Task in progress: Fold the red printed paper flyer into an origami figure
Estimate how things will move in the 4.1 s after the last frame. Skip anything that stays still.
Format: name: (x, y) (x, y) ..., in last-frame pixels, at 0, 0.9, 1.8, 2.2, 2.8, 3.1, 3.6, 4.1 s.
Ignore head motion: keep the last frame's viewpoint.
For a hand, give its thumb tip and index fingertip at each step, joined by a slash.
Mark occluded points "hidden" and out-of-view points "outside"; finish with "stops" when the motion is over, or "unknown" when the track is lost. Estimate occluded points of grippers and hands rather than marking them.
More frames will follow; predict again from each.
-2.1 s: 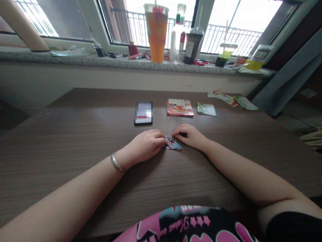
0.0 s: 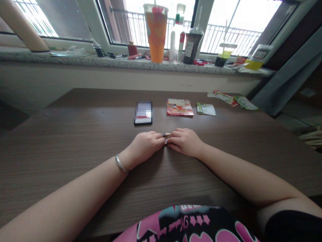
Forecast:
left hand: (164, 144)/(161, 145) (164, 144)/(165, 144) (162, 146)/(169, 144) (163, 147)/(169, 144) (164, 146)/(168, 143) (166, 144)/(163, 144) stops
right hand: (168, 146)/(168, 143) (170, 142)/(170, 143) (171, 140)/(174, 142) (172, 139)/(174, 141) (173, 141)/(176, 142) (173, 141)/(174, 142) (172, 141)/(172, 143) (170, 141)/(173, 143)

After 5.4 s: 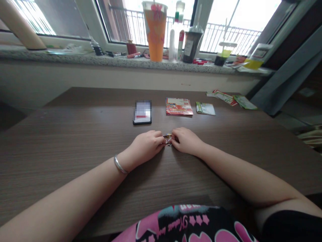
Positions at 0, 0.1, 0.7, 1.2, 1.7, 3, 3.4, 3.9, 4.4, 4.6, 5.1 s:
right hand: (172, 140)/(174, 142) (172, 140)/(174, 141) (170, 142)/(172, 142) (170, 143)/(171, 143) (169, 143)/(173, 144) (169, 141)/(172, 143) (169, 141)/(173, 142) (175, 138)/(178, 139) (175, 140)/(175, 140) (177, 140)/(176, 141) (181, 144)/(178, 144)

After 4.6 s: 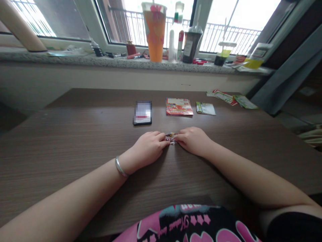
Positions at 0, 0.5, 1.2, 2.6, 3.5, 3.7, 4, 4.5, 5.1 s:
folded printed paper flyer: (172, 138) (171, 138) (172, 139) (169, 143) (168, 142) (169, 143) stops
left hand: (163, 146)/(168, 145) (161, 147)/(166, 146) (162, 145)/(169, 145) (164, 145)/(165, 145) (162, 143)/(163, 144) (163, 143)/(164, 143) (164, 142)/(166, 136) (166, 144)/(167, 141) (167, 144)/(168, 142)
right hand: (178, 141)/(176, 141) (181, 145)/(178, 144) (178, 143)/(177, 143) (176, 146)/(172, 146) (170, 148)/(170, 144) (172, 143)/(172, 142) (171, 141)/(171, 140) stops

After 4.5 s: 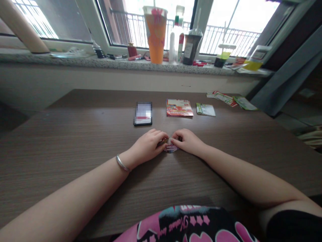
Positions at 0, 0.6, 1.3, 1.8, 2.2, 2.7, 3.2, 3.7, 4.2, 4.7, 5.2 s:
folded printed paper flyer: (170, 146) (171, 144) (167, 140) (167, 140) (167, 139) (167, 139) (168, 137) stops
left hand: (166, 144)/(167, 141) (167, 144)/(169, 142) (164, 143)/(165, 142) (164, 143)/(163, 144) (164, 143)/(163, 144) (163, 142)/(165, 143) (163, 144)/(166, 143) (164, 144)/(164, 143) (160, 144)/(164, 144) (160, 144)/(165, 144) (157, 146)/(167, 142)

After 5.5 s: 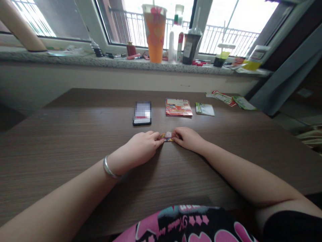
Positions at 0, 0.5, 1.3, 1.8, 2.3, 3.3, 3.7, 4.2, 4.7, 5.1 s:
folded printed paper flyer: (168, 136) (167, 137) (170, 136) (170, 142) (167, 143) (166, 142) (166, 143) (166, 141) stops
left hand: (156, 145)/(163, 143) (154, 142)/(165, 143) (161, 144)/(169, 141) (160, 143)/(165, 143) (159, 141)/(163, 142) (166, 153)/(166, 141) (161, 145)/(167, 141) (160, 144)/(164, 142) (163, 144)/(160, 145) (164, 142)/(160, 144)
right hand: (173, 139)/(173, 139) (173, 139)/(173, 139) (172, 139)/(172, 135) (172, 141)/(176, 142) (173, 143)/(169, 142) (171, 145)/(168, 142) (170, 147)/(168, 146) (169, 146)/(169, 145) (169, 144)/(169, 145) (170, 142)/(169, 144)

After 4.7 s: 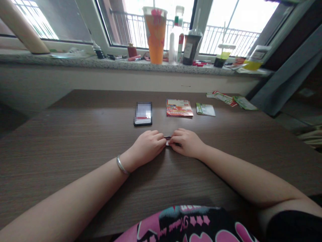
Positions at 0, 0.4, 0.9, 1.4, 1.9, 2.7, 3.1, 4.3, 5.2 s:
left hand: (165, 144)/(162, 146) (165, 143)/(162, 145) (165, 143)/(162, 145) (164, 145)/(168, 143) (163, 146)/(169, 144) (165, 145)/(167, 144) (165, 145)/(166, 145) (162, 146)/(162, 149) (162, 148)/(168, 145)
right hand: (171, 144)/(171, 145) (171, 143)/(170, 144) (169, 142)/(170, 144) (171, 141)/(173, 143) (172, 140)/(177, 143) (171, 141)/(176, 143) (171, 141)/(175, 142) (171, 142)/(176, 143) (174, 144)/(173, 145)

